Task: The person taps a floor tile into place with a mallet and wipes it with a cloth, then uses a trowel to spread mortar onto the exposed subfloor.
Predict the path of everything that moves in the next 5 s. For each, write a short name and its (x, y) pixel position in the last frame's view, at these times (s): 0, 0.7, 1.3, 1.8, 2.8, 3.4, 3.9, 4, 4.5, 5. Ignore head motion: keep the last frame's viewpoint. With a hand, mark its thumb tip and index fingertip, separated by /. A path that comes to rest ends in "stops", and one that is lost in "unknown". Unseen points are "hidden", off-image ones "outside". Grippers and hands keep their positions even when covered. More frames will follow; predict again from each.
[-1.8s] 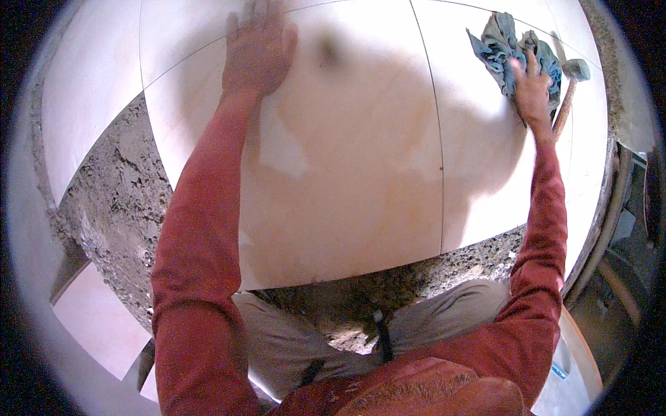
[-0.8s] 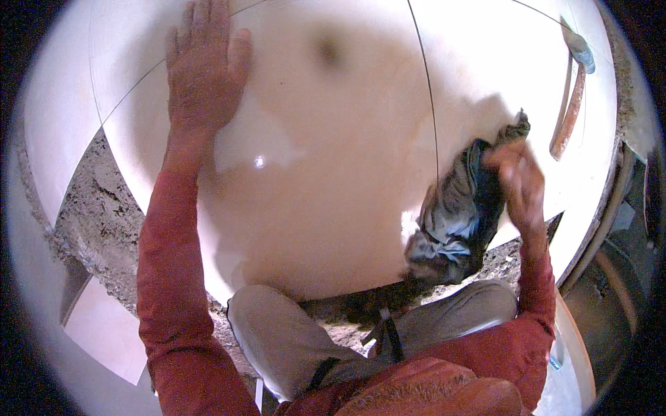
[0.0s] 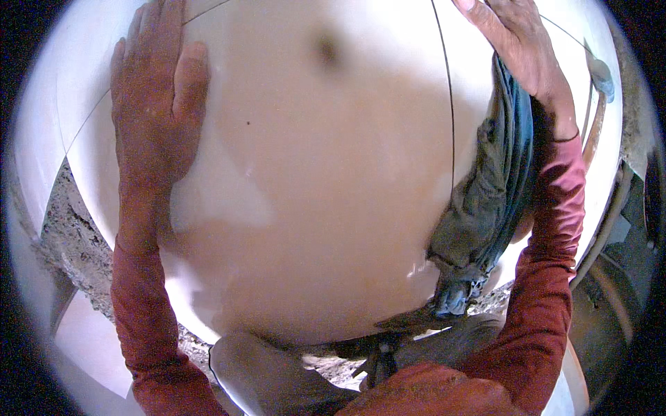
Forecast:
right hand: outside outside outside (592, 126)/(586, 128) unknown

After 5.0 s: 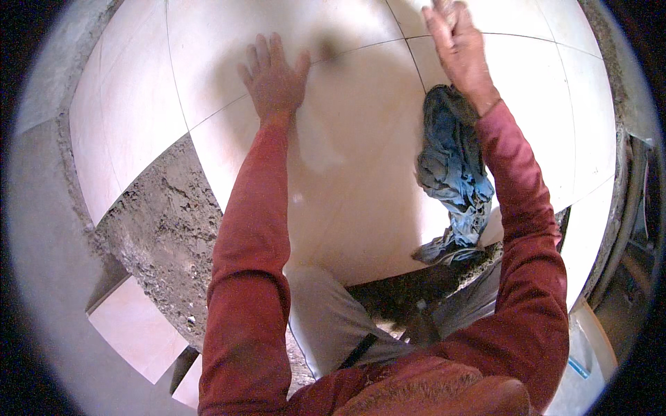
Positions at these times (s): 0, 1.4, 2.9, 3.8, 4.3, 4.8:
wooden-handled rubber mallet: (442, 5) outside outside (226, 13) outside (353, 17)
right hand: (423, 19)/(436, 15) (406, 28)/(417, 44) outside (254, 32)/(219, 32) (292, 3)/outside (376, 48)/(393, 49)

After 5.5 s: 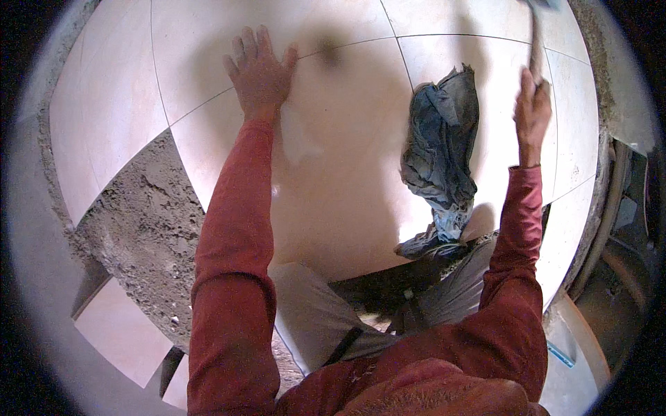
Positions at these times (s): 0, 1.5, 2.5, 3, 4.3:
blue-grey cloth: (441, 156) (425, 73) (482, 141) (478, 146) (479, 169)
wooden-handled rubber mallet: (536, 42) (521, 85) stops
left hand: (294, 48)/(261, 28) (298, 46)/(264, 26) (403, 13)/outside (405, 60)/(392, 30) (286, 179)/(239, 134)
right hand: (523, 74)/(524, 86) (402, 53)/(399, 35) (479, 147)/(483, 127) (478, 144)/(482, 125) (496, 122)/(491, 109)

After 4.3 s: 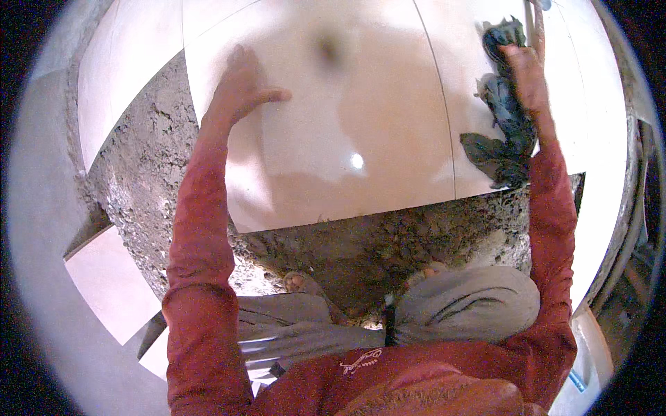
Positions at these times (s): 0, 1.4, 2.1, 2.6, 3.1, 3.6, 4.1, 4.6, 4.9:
blue-grey cloth: (505, 104) (514, 105) (514, 105) (514, 105) (514, 105) (514, 105) (450, 17) (231, 6) outside
wooden-handled rubber mallet: (537, 26) outside outside (446, 12) (514, 48) (553, 79) stops
left hand: (286, 94)/(244, 49) (285, 91)/(247, 46) (282, 91)/(244, 48) (288, 83)/(261, 55) (281, 77)/(255, 47) (287, 72)/(252, 55) (292, 78)/(254, 59) (298, 82)/(261, 63) (291, 79)/(252, 62)
right hand: (515, 47)/(510, 42) (360, 20)/outside (355, 26)/(383, 25) (523, 33)/(514, 32) (514, 115)/(523, 104) (438, 137)/(449, 104) outside (217, 27)/(223, 9) outside

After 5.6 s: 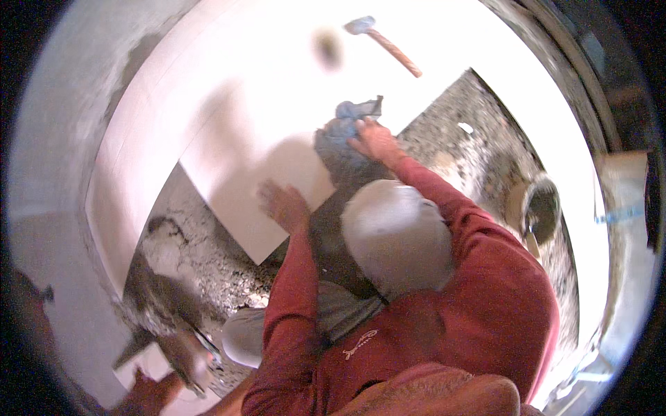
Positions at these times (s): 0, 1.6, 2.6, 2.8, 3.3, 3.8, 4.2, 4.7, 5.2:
blue-grey cloth: (346, 140) (298, 131) stops
pointed masonry trowel: (532, 239) (532, 239) (532, 239) (532, 239) (532, 239) (475, 198) (520, 163) (490, 80) (475, 73)
small round mortar bucket: (534, 210) (529, 219) (533, 212) (519, 215) (472, 190) stops
left hand: (290, 189)/(266, 183) (281, 207)/(272, 203) (300, 193)/(284, 186) (292, 205)/(277, 197) (266, 229)/(257, 221) (258, 249)/(245, 231) (260, 242)/(248, 227) (254, 244)/(239, 234) (252, 251)/(237, 240)
right hand: (351, 141)/(360, 126) (505, 190)/(509, 185) (552, 196)/(555, 189) (537, 179)/(546, 178) (500, 172)/(502, 169) (499, 214)/(510, 206) (543, 211)/(542, 206) (491, 101)/(498, 107) (488, 91)/(489, 89)

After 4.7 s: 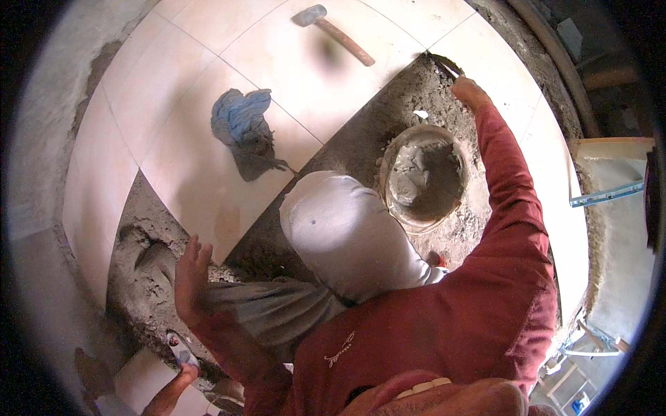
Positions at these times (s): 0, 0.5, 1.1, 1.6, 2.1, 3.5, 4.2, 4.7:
pointed masonry trowel: (445, 67) (426, 60) (352, 146) (267, 220) (365, 140) (358, 234) (152, 304) (165, 297)
left hand: (207, 247)/(195, 237) (204, 255)/(192, 245) (212, 259)/(202, 237) (195, 285)/(186, 271) (204, 355)/(196, 350) (258, 358)/(260, 365) (239, 353)/(239, 355) (188, 338)/(184, 343)
right hand: (451, 88)/(459, 94) (447, 78)/(448, 76) (393, 132)/(397, 130) (313, 202)/(304, 191) (428, 112)/(415, 97) (439, 221)/(451, 218) (250, 198)/(264, 176) (236, 216)/(234, 195)

